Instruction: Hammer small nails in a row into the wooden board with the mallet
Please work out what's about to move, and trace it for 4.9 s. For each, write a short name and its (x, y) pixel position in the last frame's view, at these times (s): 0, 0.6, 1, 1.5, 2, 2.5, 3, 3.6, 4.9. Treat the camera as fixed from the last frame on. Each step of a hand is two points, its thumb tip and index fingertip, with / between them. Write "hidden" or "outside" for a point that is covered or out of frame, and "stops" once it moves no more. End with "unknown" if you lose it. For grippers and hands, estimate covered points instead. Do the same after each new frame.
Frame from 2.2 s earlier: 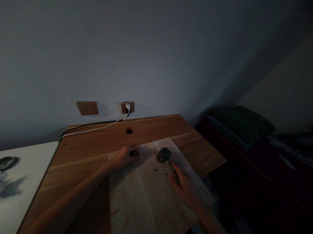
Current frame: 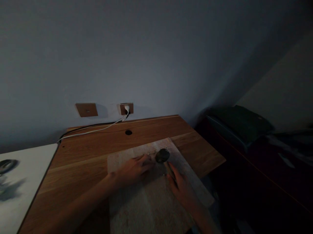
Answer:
mallet with dark head and pale handle: (165, 162) (165, 162) (165, 162) (165, 162) (165, 162) (165, 162) (165, 162) (157, 161) (170, 166)
left hand: (147, 171)/(153, 167) (143, 169)/(146, 171) (142, 169)/(144, 170) (126, 160)/(130, 164) (128, 159)/(133, 164) (131, 158)/(137, 159) (131, 160)/(133, 161) (130, 158)/(133, 160) (167, 182)/(168, 183)
right hand: (169, 174)/(166, 163) (169, 174)/(166, 163) (169, 174)/(166, 163) (169, 174)/(167, 163) (169, 174)/(167, 163) (169, 174)/(166, 163) (169, 175)/(166, 163) (161, 175)/(158, 163) (177, 183)/(171, 167)

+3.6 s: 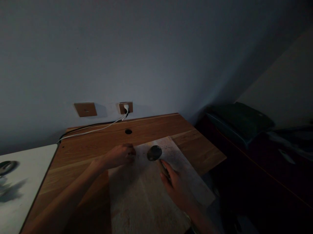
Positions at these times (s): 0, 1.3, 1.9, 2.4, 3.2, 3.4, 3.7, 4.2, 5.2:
mallet with dark head and pale handle: (158, 159) (170, 165) (172, 163) (171, 164) (143, 163) (140, 161) (136, 161) (146, 166) (168, 180)
left hand: (131, 157)/(134, 159) (168, 181)/(169, 182) (122, 162)/(124, 160) (126, 162)/(128, 161) (124, 163)/(127, 161) (123, 164)/(127, 161) (126, 167)/(126, 153) (129, 168)/(127, 151) (107, 193)/(110, 182)
right hand: (162, 173)/(159, 162) (178, 181)/(172, 166) (176, 177)/(172, 165) (175, 177)/(172, 166) (148, 176)/(144, 164) (144, 175)/(140, 162) (140, 175)/(136, 163) (149, 177)/(149, 162) (183, 190)/(178, 181)

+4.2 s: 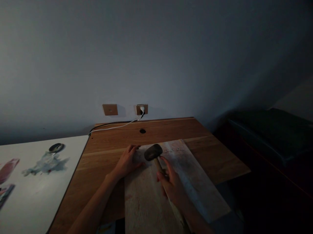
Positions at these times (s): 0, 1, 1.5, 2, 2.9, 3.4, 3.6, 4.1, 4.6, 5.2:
mallet with dark head and pale handle: (157, 162) (176, 182) stops
light wooden board: (165, 185) (165, 185) (179, 177) (211, 159) (181, 168) (157, 185) stops
left hand: (142, 163)/(141, 147) (123, 179)/(125, 171) (142, 203)/(149, 185) (186, 175)/(188, 162) (157, 167)/(159, 166) (124, 183)/(127, 178) (129, 167)/(131, 161) (135, 158)/(138, 151) (134, 158)/(136, 151) (139, 156)/(142, 155)
right hand: (160, 172)/(160, 159) (193, 192)/(188, 183) (217, 185)/(212, 177) unknown

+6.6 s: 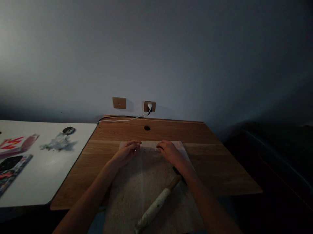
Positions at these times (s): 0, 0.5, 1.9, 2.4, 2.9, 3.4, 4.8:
light wooden board: (153, 184) (153, 184) (153, 184) (153, 184) (153, 184) (153, 184) (120, 169)
bunch of small metal nails: hidden hidden (139, 147) (142, 153) (155, 161) hidden (165, 162)
left hand: (140, 145)/(140, 144) (142, 151)/(146, 152) (140, 146)/(138, 149) (144, 149)/(141, 155) (155, 154)/(158, 159) (152, 170)/(153, 154) (64, 204)/(67, 193)
right hand: (159, 148)/(155, 149) (156, 150)/(153, 152) (151, 150)/(147, 151) (153, 155)/(148, 155) (166, 165)/(161, 160) (203, 190)/(201, 182) (163, 189)/(159, 182)

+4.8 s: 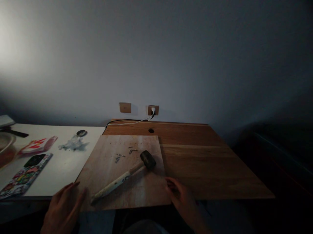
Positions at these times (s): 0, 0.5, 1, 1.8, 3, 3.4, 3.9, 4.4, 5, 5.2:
mallet with dark head and pale handle: (136, 168) (136, 168) (136, 168) (136, 168) (220, 170) (216, 164) (215, 162) (214, 155) (213, 148) (210, 144)
light wooden board: (127, 168) (121, 166) (147, 164) (169, 175) stops
left hand: (80, 195)/(81, 187) (64, 203)/(76, 190) (110, 194)/(111, 184) (151, 170)/(158, 164) (179, 147)/(185, 148) (185, 148)/(190, 147) (186, 150)/(192, 149) stops
right hand: (166, 186)/(163, 180) (161, 184)/(159, 177) (191, 176)/(188, 174) (224, 189)/(221, 186) (209, 184)/(211, 178) (209, 183)/(212, 177) (209, 182)/(212, 177) (212, 178)/(215, 174) (210, 167)/(203, 166) (206, 163)/(206, 160)

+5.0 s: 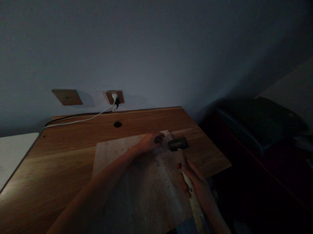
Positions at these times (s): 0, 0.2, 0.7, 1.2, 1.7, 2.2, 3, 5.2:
mallet with dark head and pale handle: (181, 155) (179, 150) (173, 147) (171, 148) (172, 147) (170, 147) (169, 148) (172, 154)
left hand: (159, 143)/(164, 138) (159, 143)/(163, 138) (159, 144)/(164, 137) (159, 144)/(163, 135) (158, 143)/(163, 134) (158, 143)/(163, 135) (158, 144)/(162, 135) (155, 163)/(155, 165)
right hand: (182, 164)/(175, 159) (177, 159)/(178, 152) (171, 158)/(174, 147) (170, 159)/(172, 148) (170, 158)/(173, 147) (169, 159)/(172, 148) (169, 160)/(170, 149) (173, 168)/(175, 157)

